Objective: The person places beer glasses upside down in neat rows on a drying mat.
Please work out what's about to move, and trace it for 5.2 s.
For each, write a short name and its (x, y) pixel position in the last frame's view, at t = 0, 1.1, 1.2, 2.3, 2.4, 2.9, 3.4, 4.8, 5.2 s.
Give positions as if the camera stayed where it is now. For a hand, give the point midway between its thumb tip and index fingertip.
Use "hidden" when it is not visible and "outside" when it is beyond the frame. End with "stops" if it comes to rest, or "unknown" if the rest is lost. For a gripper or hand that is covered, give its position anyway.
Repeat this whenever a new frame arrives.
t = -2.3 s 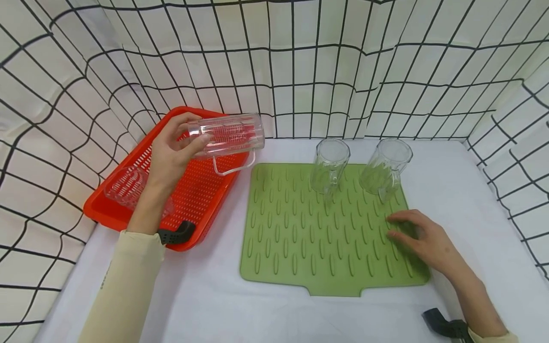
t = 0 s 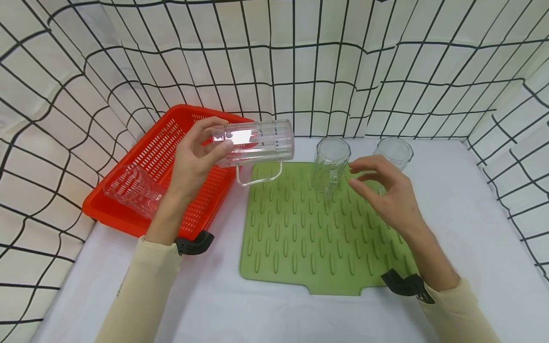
clear glass beer mug: (254, 143) (268, 153) (271, 154) (287, 162) (287, 163) (287, 165) (289, 160) (290, 145) (289, 146)
left hand: (219, 134) (234, 143) (236, 144) (249, 151) (249, 152) (251, 155) (248, 161) (257, 219) (257, 230)
right hand: (340, 175) (316, 164) (313, 163) (305, 164) (304, 165) (305, 166) (305, 161) (295, 142) (289, 140)

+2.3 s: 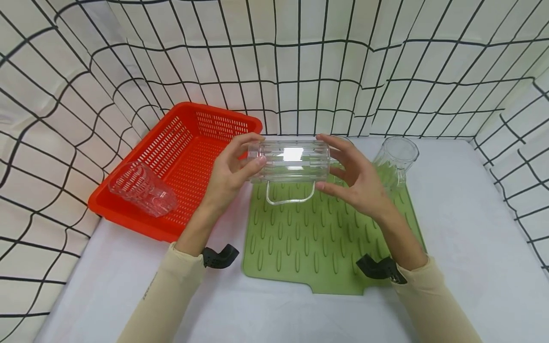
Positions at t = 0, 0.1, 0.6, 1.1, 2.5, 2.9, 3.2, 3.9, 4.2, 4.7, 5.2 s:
clear glass beer mug: (291, 161) (291, 162) (291, 164) (294, 159) (294, 144) (293, 145) (290, 144) (288, 151) (286, 152) (286, 155) (284, 158)
left hand: (253, 150) (253, 150) (255, 153) (252, 160) (261, 217) (261, 229) (259, 234) (262, 241) stops
right hand: (309, 163) (309, 164) (309, 165) (309, 160) (300, 141) (293, 139) (288, 139) (279, 144) (276, 146) (273, 148) (270, 149)

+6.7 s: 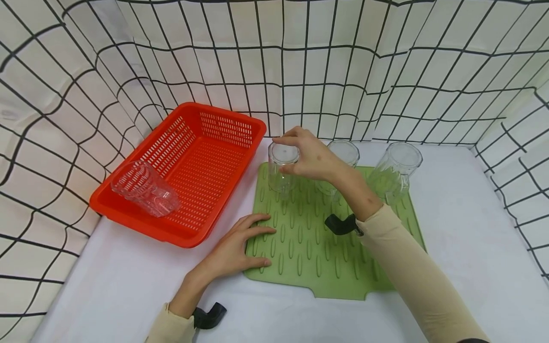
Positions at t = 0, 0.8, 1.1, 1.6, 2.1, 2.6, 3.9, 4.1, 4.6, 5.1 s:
right hand: (266, 155) (267, 152) (272, 146) (291, 150) (312, 164) (329, 176) (357, 204) (361, 209) (371, 223) (380, 231)

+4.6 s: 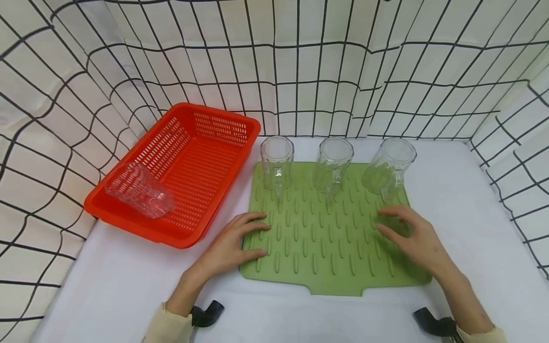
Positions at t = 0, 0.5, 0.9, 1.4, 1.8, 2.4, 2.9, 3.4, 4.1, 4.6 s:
left hand: (258, 240) (258, 239) (257, 237) (255, 230) (249, 218) (231, 191) (196, 162) (162, 149) (138, 152) (138, 160)
right hand: (366, 220) (376, 228) (376, 233) stops

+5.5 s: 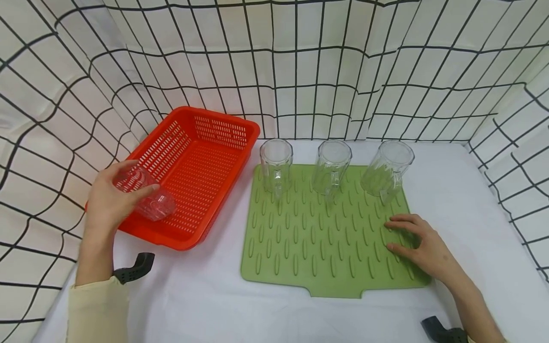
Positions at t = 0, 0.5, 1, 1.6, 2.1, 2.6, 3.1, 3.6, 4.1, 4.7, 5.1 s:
clear glass beer mug: (142, 192) (144, 192) (152, 182) (164, 174) (173, 171) (181, 171) (185, 172) (187, 171) (194, 170) (211, 171) (225, 173)
left hand: (136, 171) (135, 170) (130, 157) (131, 153) (138, 153) (145, 154) (148, 154) (149, 153) (158, 153) (175, 154) (187, 156)
right hand: (373, 236) (373, 235) (373, 235) (373, 235) (373, 234) (374, 232) (376, 232) (377, 227) (378, 215) (368, 203) (359, 198)

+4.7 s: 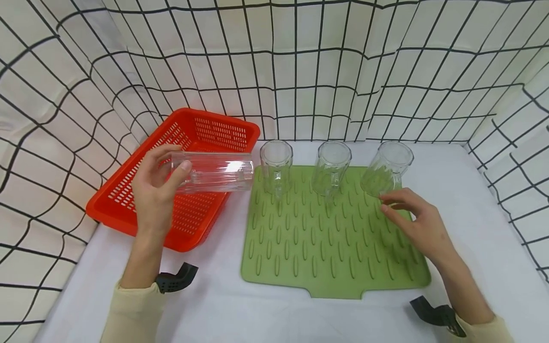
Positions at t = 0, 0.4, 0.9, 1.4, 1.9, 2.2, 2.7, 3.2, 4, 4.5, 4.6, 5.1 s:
clear glass beer mug: (212, 172) (225, 174) (243, 178) (257, 181) (276, 184) (283, 187) (293, 192) (298, 189) (314, 183) (326, 184) (328, 184) (339, 185)
left hand: (175, 156) (188, 157) (205, 162) (221, 165) (239, 169) (246, 173) (254, 176) (260, 179) (265, 185) (263, 193) (263, 194) (261, 200)
right hand: (368, 203) (358, 199) (341, 193) (326, 192) (317, 183) (315, 180) (312, 180) (318, 180) (335, 177) (347, 177) (349, 177) (356, 177)

